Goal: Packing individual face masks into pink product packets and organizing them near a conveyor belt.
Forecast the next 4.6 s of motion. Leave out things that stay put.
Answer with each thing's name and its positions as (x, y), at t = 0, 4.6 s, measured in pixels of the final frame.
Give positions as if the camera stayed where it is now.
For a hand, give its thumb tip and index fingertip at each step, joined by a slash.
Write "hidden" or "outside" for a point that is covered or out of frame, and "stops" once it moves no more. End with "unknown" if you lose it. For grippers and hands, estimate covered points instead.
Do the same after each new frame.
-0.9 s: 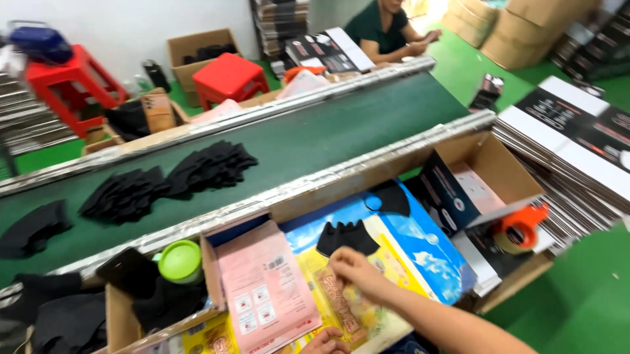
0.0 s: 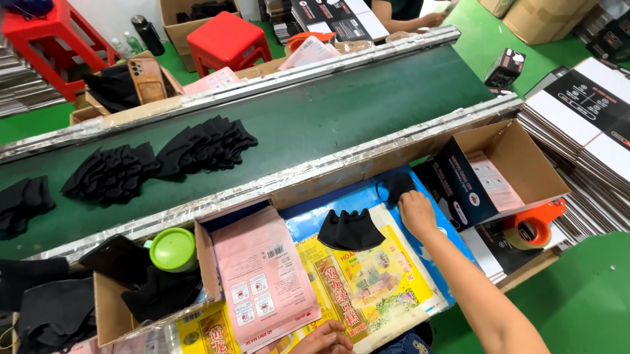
single black face mask: (397, 187) (373, 234)
bundle of black face masks: (207, 147) (353, 109)
left hand: (335, 336)/(341, 330) (332, 139)/(331, 126)

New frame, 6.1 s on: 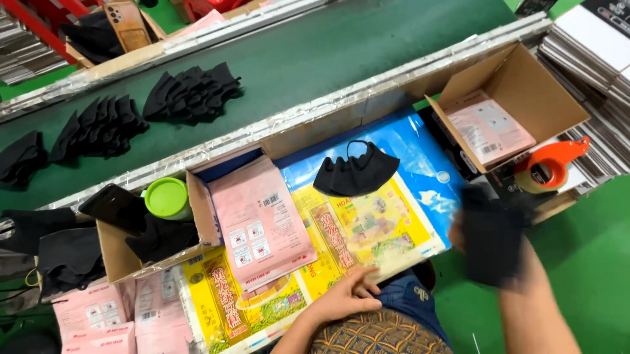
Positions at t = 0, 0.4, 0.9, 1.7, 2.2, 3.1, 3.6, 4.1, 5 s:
bundle of black face masks: (491, 239) (443, 242) (366, 263) (371, 239) (331, 241) hidden hidden hidden hidden
pink mask packet: (259, 221) (259, 221) (259, 221) (256, 224) (270, 227) (351, 270) (361, 256) (420, 152) (423, 165)
bundle of black face masks: (192, 94) (192, 94) (192, 94) (192, 94) (192, 94) (192, 94) (192, 94) (192, 94) (354, 206)
left hand: (373, 303)/(364, 259) (375, 314)/(374, 308) (352, 272)/(346, 247) (263, 286)/(261, 274) (287, 250)/(285, 257) (344, 254)/(341, 249) (329, 234)/(337, 230) (293, 115)/(267, 88) (354, 198)/(351, 185)
right hand: (449, 230)/(443, 212) (434, 228)/(430, 219) (366, 269)/(368, 244) (367, 248)/(363, 245) (326, 252)/(327, 240) (367, 259)/(362, 246) (396, 227)/(396, 222) (431, 165)/(436, 129) (391, 215)/(382, 181)

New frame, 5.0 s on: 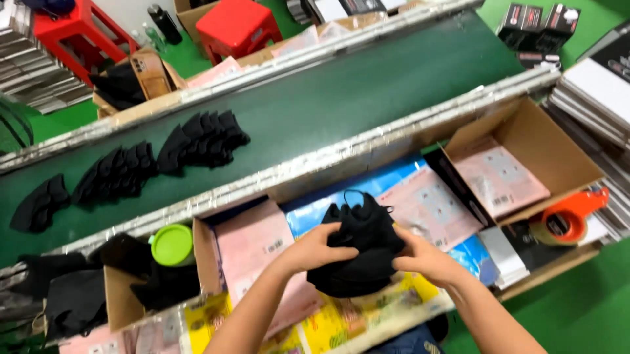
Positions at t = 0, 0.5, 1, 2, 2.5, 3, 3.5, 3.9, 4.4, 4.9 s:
bundle of black face masks: (356, 248) (365, 287) (372, 291) (358, 284) (341, 275) (317, 278) (306, 291) (303, 302) (278, 340) outside
single black face mask: hidden hidden hidden (384, 348) (372, 320) (414, 293) (398, 313) (393, 309) (184, 275) hidden
left hand: (353, 248)/(352, 232) (352, 316)/(335, 251) (366, 303)/(356, 268) (341, 297)/(348, 270) (324, 289)/(331, 267) (299, 285)/(314, 270) (296, 292)/(304, 282) (286, 297)/(301, 283) unknown
right hand: (392, 265)/(384, 227) (379, 311)/(377, 270) (380, 289)/(380, 270) (446, 312)/(439, 319) (391, 326)/(395, 307) (437, 318)/(441, 310) (432, 325)/(419, 310) (423, 313)/(412, 301) (193, 264)/(188, 256) (166, 273)/(156, 258)

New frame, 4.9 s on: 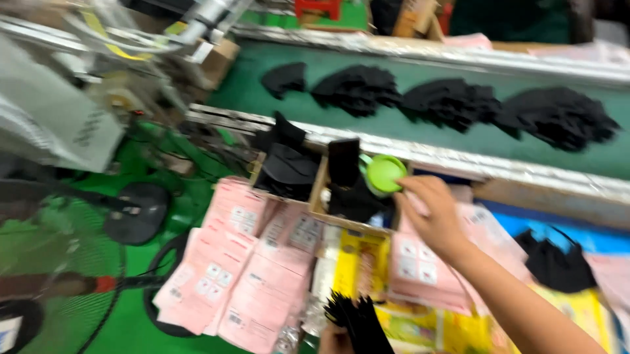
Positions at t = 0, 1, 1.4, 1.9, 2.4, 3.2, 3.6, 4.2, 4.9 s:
single black face mask: (569, 264) (572, 277) (613, 330) hidden hidden hidden hidden hidden hidden
bundle of black face masks: (359, 325) (499, 338) (520, 339) outside outside outside outside outside outside
pink mask packet: (482, 251) (482, 251) (482, 251) (482, 251) (482, 251) (482, 251) (482, 251) (482, 251) (473, 259)
left hand: (337, 339)/(345, 316) (483, 333)/(483, 316) (514, 352)/(498, 317) outside/(528, 324) outside/(521, 311) outside outside outside/(534, 338) (489, 305)/(491, 300)
right hand: (402, 196)/(404, 179) (572, 301)/(573, 289) outside outside/(579, 349) outside/(576, 338) outside outside outside outside/(589, 344)

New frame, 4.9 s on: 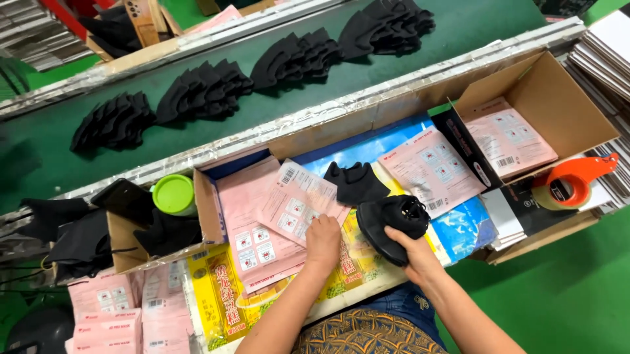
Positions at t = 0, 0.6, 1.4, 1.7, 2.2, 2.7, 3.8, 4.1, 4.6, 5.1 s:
bundle of black face masks: (393, 224) (357, 230) hidden hidden hidden hidden hidden hidden hidden hidden
pink mask packet: (300, 205) (306, 217) (364, 250) (373, 248) (414, 179) stops
bundle of black face masks: (386, 28) (386, 28) (386, 28) (386, 28) (386, 28) (382, 29) (328, 252) (333, 254) (331, 249) (327, 250)
left hand: (328, 232)/(328, 228) (318, 235)/(314, 239) (359, 237)/(355, 232) (369, 226)/(363, 225) (363, 199)/(350, 182) unknown
right hand: (390, 232)/(390, 218) (350, 242)/(350, 229) (380, 249)/(378, 242) (383, 224)/(384, 221) (437, 51)/(457, 15) (379, 35)/outside (357, 260)/(353, 242) (364, 282)/(350, 269) (356, 270)/(349, 250) (354, 281)/(345, 273)

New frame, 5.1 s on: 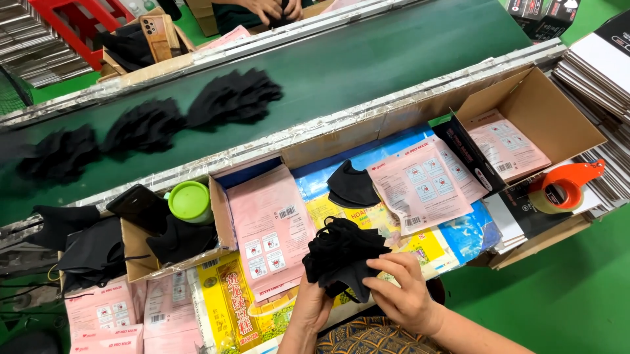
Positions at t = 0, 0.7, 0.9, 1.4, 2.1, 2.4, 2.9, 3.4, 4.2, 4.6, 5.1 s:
bundle of black face masks: (345, 257) (341, 260) (337, 258) (297, 264) (218, 344) (234, 325) (310, 327) (344, 325) (368, 298) (568, 303) (453, 269)
single black face mask: hidden hidden hidden (304, 222) (91, 259) stops
left hand: (335, 272)/(330, 252) (324, 267)/(327, 253) (324, 269)/(325, 253) (302, 284)/(293, 262) outside/(226, 343) (259, 335)/(249, 314) (309, 334)/(290, 295) (336, 344)/(317, 299) (353, 319)/(337, 277) (359, 202)/(343, 191) (359, 194)/(345, 187)
right hand: (375, 287)/(368, 278) (369, 300)/(366, 292) (368, 296)/(362, 284) (328, 269)/(318, 245) (151, 308)/(121, 291) (277, 340)/(257, 320) (338, 333)/(335, 318) (362, 331)/(359, 297) (402, 297)/(395, 272) (504, 254)/(490, 229) (431, 257)/(428, 242)

